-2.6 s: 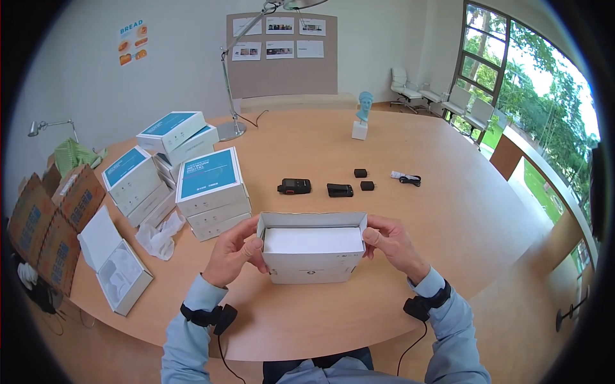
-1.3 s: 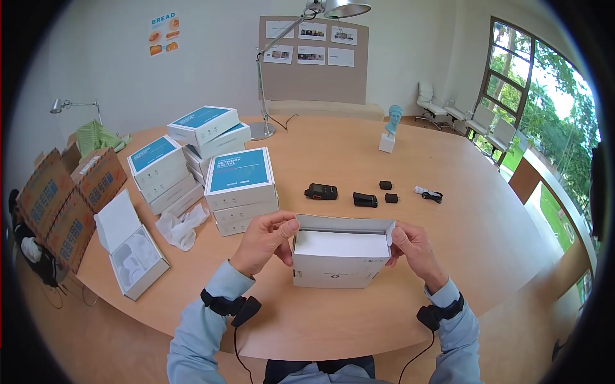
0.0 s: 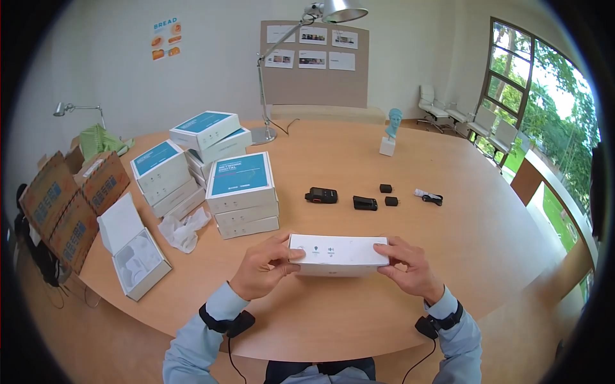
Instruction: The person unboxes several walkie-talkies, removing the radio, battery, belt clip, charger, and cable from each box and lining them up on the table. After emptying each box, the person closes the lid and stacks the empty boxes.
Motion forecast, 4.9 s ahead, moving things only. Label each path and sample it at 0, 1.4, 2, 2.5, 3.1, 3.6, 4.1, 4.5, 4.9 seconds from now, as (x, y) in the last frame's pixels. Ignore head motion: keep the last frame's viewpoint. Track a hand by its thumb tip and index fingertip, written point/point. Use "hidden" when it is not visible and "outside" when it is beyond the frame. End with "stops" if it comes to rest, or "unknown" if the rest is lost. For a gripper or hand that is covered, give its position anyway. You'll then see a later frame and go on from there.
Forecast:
white and teal walkie-talkie box: (338, 254) (240, 163) stops
white and teal walkie-talkie box: (135, 252) (130, 250) (125, 241) (312, 250) (331, 266) stops
translucent white plastic sleeve: (144, 254) (144, 254) (139, 253) (341, 271) (354, 281) (354, 286) (323, 206) (255, 169) (258, 170)
black walkie-talkie: (322, 196) (322, 196) (322, 196) hidden hidden hidden hidden hidden (320, 181)
left hand: (296, 265)/(300, 254) (148, 280)/(144, 267) (149, 303)/(148, 290) (306, 329)/(330, 315) (337, 324)/(350, 313) (345, 240)/(340, 229) (329, 214)/(330, 212) (261, 169)/(264, 167) (261, 168)/(264, 165)
right hand: (380, 270)/(375, 245) (311, 201)/(304, 185) (362, 227)/(358, 214) (405, 232)/(402, 223) (399, 233)/(398, 229) (350, 259)/(355, 255) (366, 181)/(364, 188) (337, 196)/(336, 185) (331, 195)/(333, 182)

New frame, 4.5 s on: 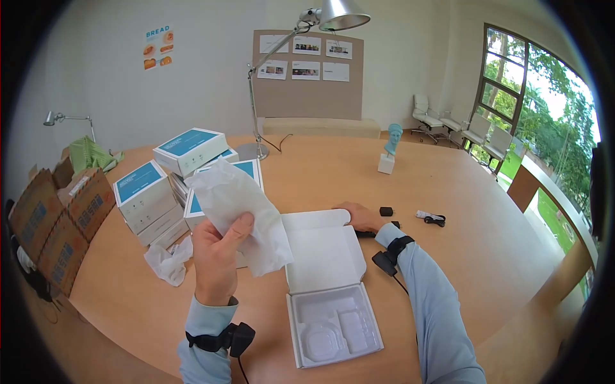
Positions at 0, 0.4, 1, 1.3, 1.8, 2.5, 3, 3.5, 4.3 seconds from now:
translucent white plastic sleeve: (240, 213) (246, 212) (295, 234) (303, 234) (304, 232) (280, 229) (282, 237) (281, 231) (291, 228)
black walkie-talkie: hidden (316, 205) (383, 212) (358, 255) (348, 263) (320, 242) (321, 249) (323, 247) (331, 251)
black belt clip: (365, 234) (365, 234) (365, 234) (365, 234) (365, 234) (365, 234) (363, 230) (370, 220) (350, 256)
left hand: (247, 215)/(252, 210) (247, 213)/(251, 207) (297, 232)/(300, 228) (313, 245)/(314, 237) (325, 261)/(332, 234) (299, 240)/(304, 217) (304, 236)/(305, 232) (309, 241)/(307, 225) (330, 264)/(317, 224)
right hand: (335, 224)/(334, 212) (328, 222)/(330, 208) (398, 218)/(376, 218) (385, 247)/(352, 260) (374, 255)/(343, 270) (374, 235)/(356, 239) (367, 239)/(368, 221) (370, 233)/(375, 220) (351, 278)/(353, 246)

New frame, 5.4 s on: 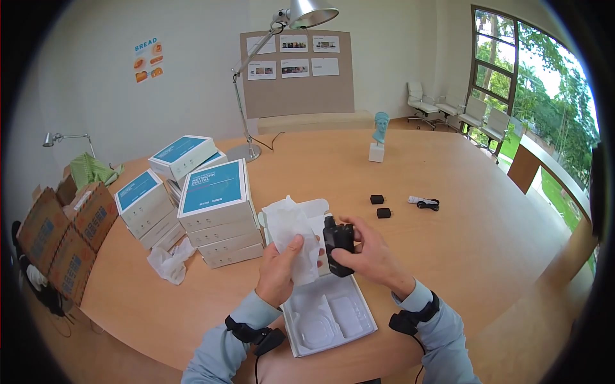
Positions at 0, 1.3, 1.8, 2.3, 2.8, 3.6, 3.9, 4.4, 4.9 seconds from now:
translucent white plastic sleeve: (292, 235) (300, 241) (309, 294) (313, 277) (317, 277) (323, 269) (319, 270) stops
black walkie-talkie: (338, 247) (347, 252) (352, 277) (361, 225) (355, 225) (360, 229) (355, 238) (352, 237) (350, 240)
left hand: (306, 239)/(308, 232) (274, 230)/(267, 223) (330, 276)/(331, 268) (324, 264)/(316, 263) (330, 260)/(328, 250) (313, 247)/(317, 248) (314, 248)/(315, 247) (319, 253)/(316, 247) (325, 261)/(314, 237)
right hand: (334, 255)/(341, 221) (357, 261)/(339, 227) (367, 288)/(338, 249) (368, 243)/(363, 198) (362, 244)/(362, 199) (366, 247)/(363, 201) (361, 257)/(354, 210) (361, 256)/(350, 212) (357, 257)/(346, 220)

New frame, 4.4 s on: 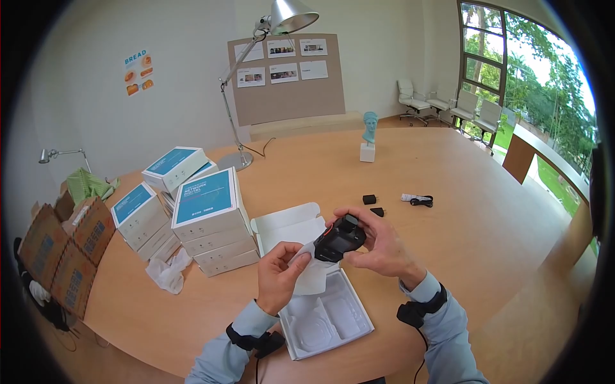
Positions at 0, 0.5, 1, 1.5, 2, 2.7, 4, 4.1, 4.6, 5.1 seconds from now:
translucent white plastic sleeve: (311, 273) (307, 272) (309, 271) (307, 268) (314, 285) (318, 288) (309, 276) (311, 269) (313, 267) (318, 273)
black walkie-talkie: (339, 239) (337, 242) (330, 248) (325, 250) (316, 255) (313, 269) (308, 258) (312, 252) (314, 257) (319, 265)
left hand: (308, 256)/(306, 250) (315, 263)/(303, 241) (318, 268)/(302, 237) (324, 269)/(307, 234) (313, 255)/(308, 242) (303, 249)/(305, 248) (306, 251)/(295, 234) (316, 263)/(306, 239) (321, 274)/(316, 246) (327, 274)/(315, 245)
right hand: (349, 257)/(335, 214) (345, 258)/(332, 222) (337, 261)/(326, 232) (329, 266)/(319, 228) (319, 264)/(315, 240) (322, 253)/(313, 243) (305, 268)/(304, 255) (309, 260)/(308, 250) (314, 251)/(312, 242) (323, 244)/(314, 245)

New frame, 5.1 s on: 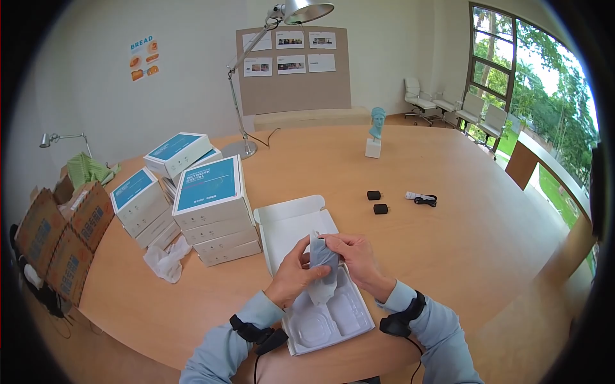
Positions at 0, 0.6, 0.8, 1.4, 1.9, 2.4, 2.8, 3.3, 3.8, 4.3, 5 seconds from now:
translucent white plastic sleeve: (323, 268) (333, 276) (339, 280) (344, 308) (346, 314) (351, 319) (351, 313) stops
black walkie-talkie: (324, 259) (337, 282) (341, 287) (345, 312) (347, 315) (352, 321) (351, 315) stops
black USB charger plug: (381, 208) (381, 208) (381, 208) (381, 208) (381, 208) (381, 208) (379, 209) (363, 215) (313, 330) stops
left hand: (331, 269)/(320, 239) (336, 267)/(336, 253) (336, 267)/(333, 274) (331, 289)/(326, 283) (333, 296)/(334, 291) (333, 309)/(342, 294) (335, 301)/(343, 279) (289, 242)/(291, 234) (282, 242)/(286, 231) (268, 236)/(271, 223) (265, 235)/(269, 223)
right hand: (329, 238)/(319, 238) (330, 239)/(324, 244) (334, 237)/(328, 243) (337, 272)/(335, 272) (345, 301)/(346, 293) (349, 298)/(353, 293) (382, 217)/(379, 208) (361, 227)/(364, 211) (325, 338)/(320, 327) (423, 199)/(420, 190) (426, 211)/(427, 208)

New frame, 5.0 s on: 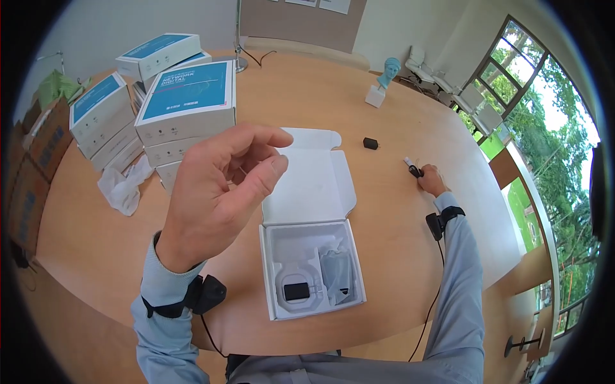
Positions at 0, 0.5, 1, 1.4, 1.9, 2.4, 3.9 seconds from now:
white and teal walkie-talkie box: (310, 243) (310, 243) (310, 243) (310, 243) (310, 243) (320, 239) (318, 284)
coiled black cable with white tag: (414, 169) (397, 174) (301, 244) (304, 245) (317, 243) (317, 243) hidden
left hand: (277, 164)/(281, 146) (271, 174)/(279, 149) (280, 184)/(288, 156) (283, 188)/(290, 160) (255, 193)/(256, 186) (266, 212)/(264, 190) (268, 316)/(280, 269)
right hand: (419, 178)/(420, 175) (402, 193)/(404, 187) (322, 242)/(318, 231) (327, 236)/(321, 232) (361, 223)/(361, 217) (369, 224)/(365, 189) (368, 300)/(359, 266)

